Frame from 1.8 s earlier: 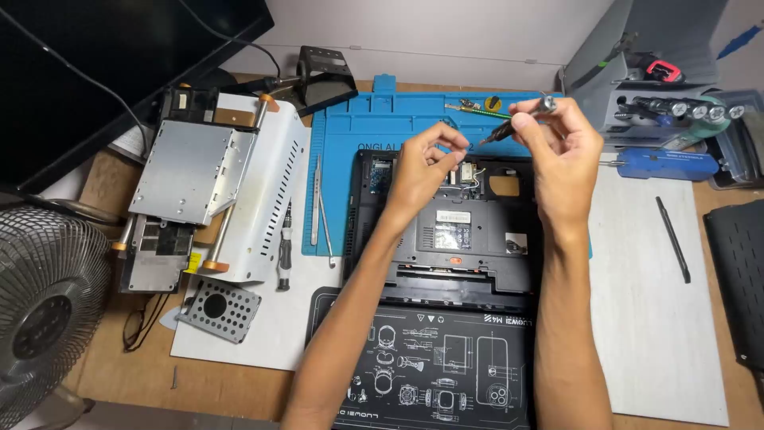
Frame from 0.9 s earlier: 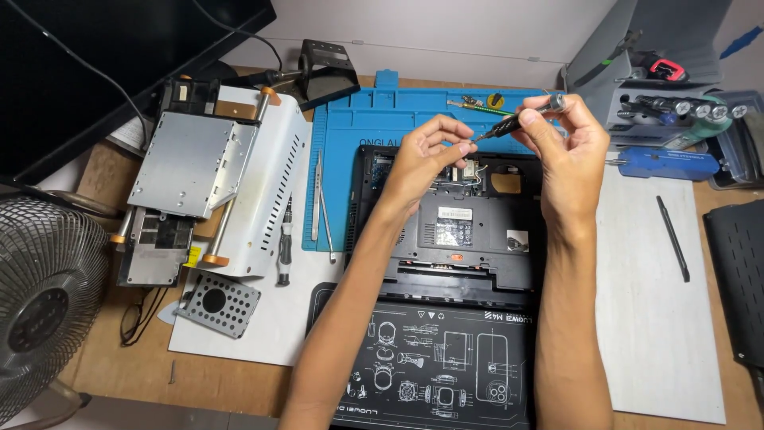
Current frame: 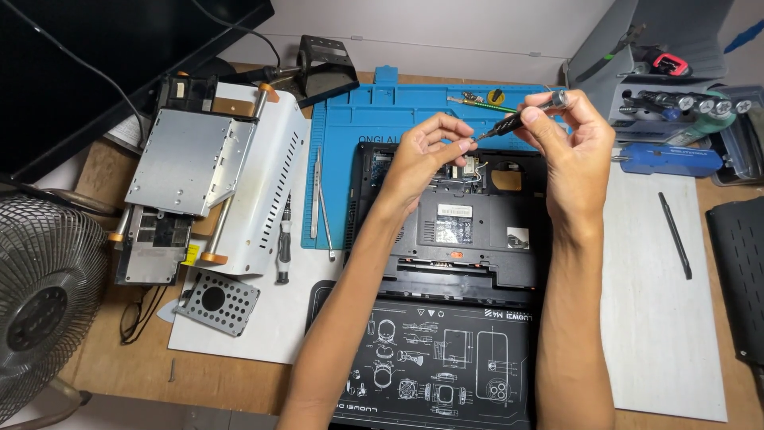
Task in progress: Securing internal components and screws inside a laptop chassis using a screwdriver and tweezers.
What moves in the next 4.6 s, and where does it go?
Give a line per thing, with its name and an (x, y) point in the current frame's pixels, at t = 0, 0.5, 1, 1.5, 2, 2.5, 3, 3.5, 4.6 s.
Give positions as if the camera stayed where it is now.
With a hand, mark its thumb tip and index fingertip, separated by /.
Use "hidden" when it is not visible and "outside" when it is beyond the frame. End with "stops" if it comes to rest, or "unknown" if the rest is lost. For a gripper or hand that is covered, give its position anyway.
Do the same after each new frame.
black and silver precision screwdriver: (518, 119) (517, 119) (517, 118) (519, 117) (519, 115) (518, 118) (511, 126) (517, 127) (506, 129)
left hand: (473, 144)/(472, 129) (472, 144)/(472, 129) (470, 142)/(468, 128) (468, 139)/(465, 126) (470, 139)/(471, 126) (436, 113)/(450, 116) (447, 146)/(445, 137) (456, 130)/(458, 135) (451, 144)/(453, 144)
right hand: (525, 106)/(531, 98) (522, 107)/(531, 101) (524, 106)/(534, 95) (527, 105)/(537, 97) (529, 107)/(536, 104) (528, 108)/(534, 103) (510, 122)/(520, 123) (518, 120)/(526, 121) (505, 124)/(517, 124)

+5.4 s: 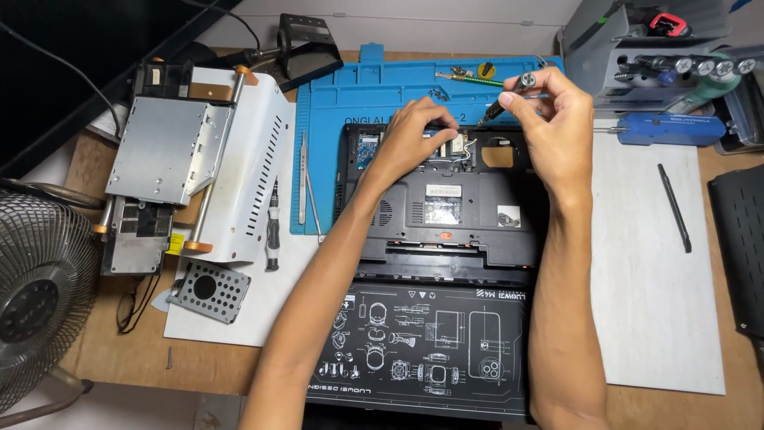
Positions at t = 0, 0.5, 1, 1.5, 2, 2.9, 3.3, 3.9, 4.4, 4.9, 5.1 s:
black and silver precision screwdriver: (503, 103) (505, 104) (491, 112) (484, 114) (487, 112) (486, 119) stops
right hand: (503, 93)/(511, 93) (508, 94)/(512, 93) (487, 109)/(494, 107) (478, 112)/(489, 110) (474, 105)/(505, 86) (480, 120)/(481, 95) (479, 118)/(484, 95) (478, 124)/(480, 97) stops

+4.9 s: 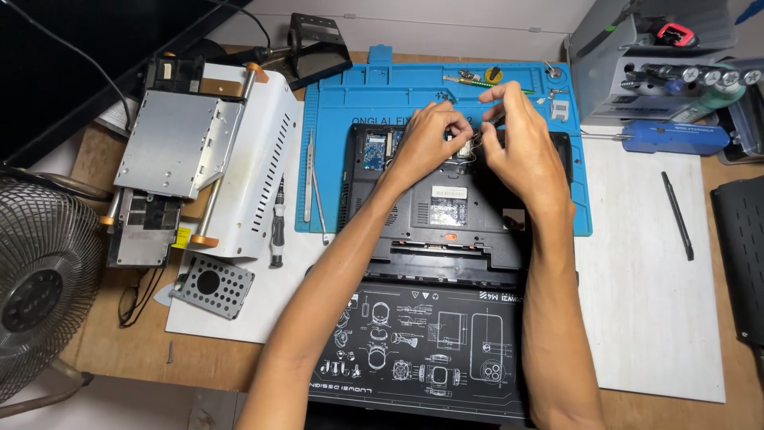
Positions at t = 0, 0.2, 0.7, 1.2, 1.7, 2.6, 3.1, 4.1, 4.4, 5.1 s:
black and silver precision screwdriver: (497, 123) (499, 121) (498, 120) (532, 105) (530, 110) (515, 134) (509, 140) (519, 145) stops
right hand: (485, 126)/(487, 101) (481, 123)/(492, 99) (487, 124)/(491, 99) (528, 99)/(544, 68) (515, 107)/(532, 75) (494, 139)/(497, 128) (487, 147)/(485, 149) (498, 153)/(499, 154) stops

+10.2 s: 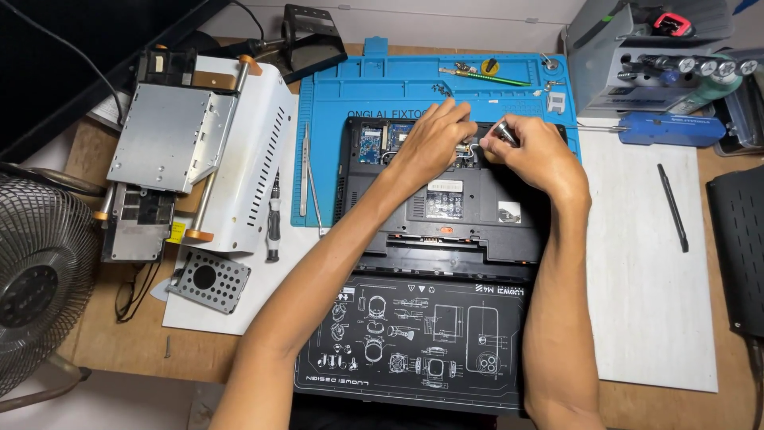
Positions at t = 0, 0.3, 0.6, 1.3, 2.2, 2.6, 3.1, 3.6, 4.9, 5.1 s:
left hand: (459, 129)/(461, 147) (452, 127)/(459, 145) (458, 130)/(466, 120) (469, 139)/(466, 122) (467, 138)/(466, 122) (466, 137)/(467, 121) (466, 136)/(468, 124) (466, 137)/(469, 122) (452, 132)/(461, 112) (453, 137)/(462, 120)

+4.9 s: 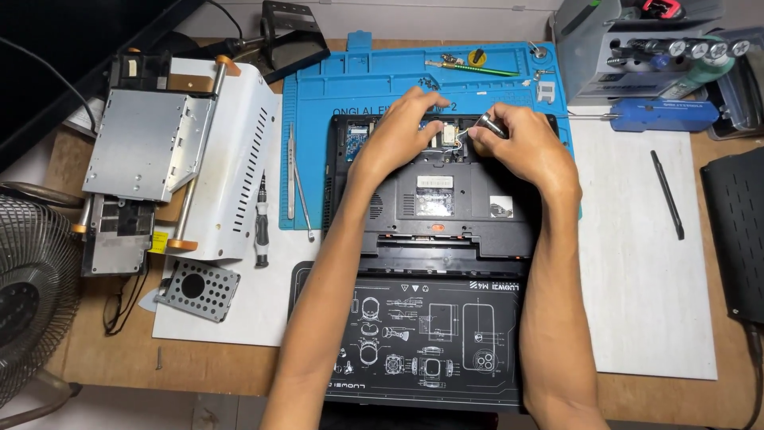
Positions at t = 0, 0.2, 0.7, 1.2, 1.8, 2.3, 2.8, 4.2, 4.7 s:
left hand: (440, 128)/(449, 106) (441, 133)/(450, 116) (457, 142)/(454, 133) (456, 143)/(452, 144) (453, 144)/(449, 149) (451, 144)/(449, 151) (453, 152)/(452, 151) (448, 166)/(456, 146) (448, 167)/(456, 145)
right hand: (475, 135)/(484, 140) (470, 135)/(475, 135) (470, 136)/(471, 134) (471, 136)/(470, 133) (473, 136)/(469, 134) (470, 139)/(465, 139) stops

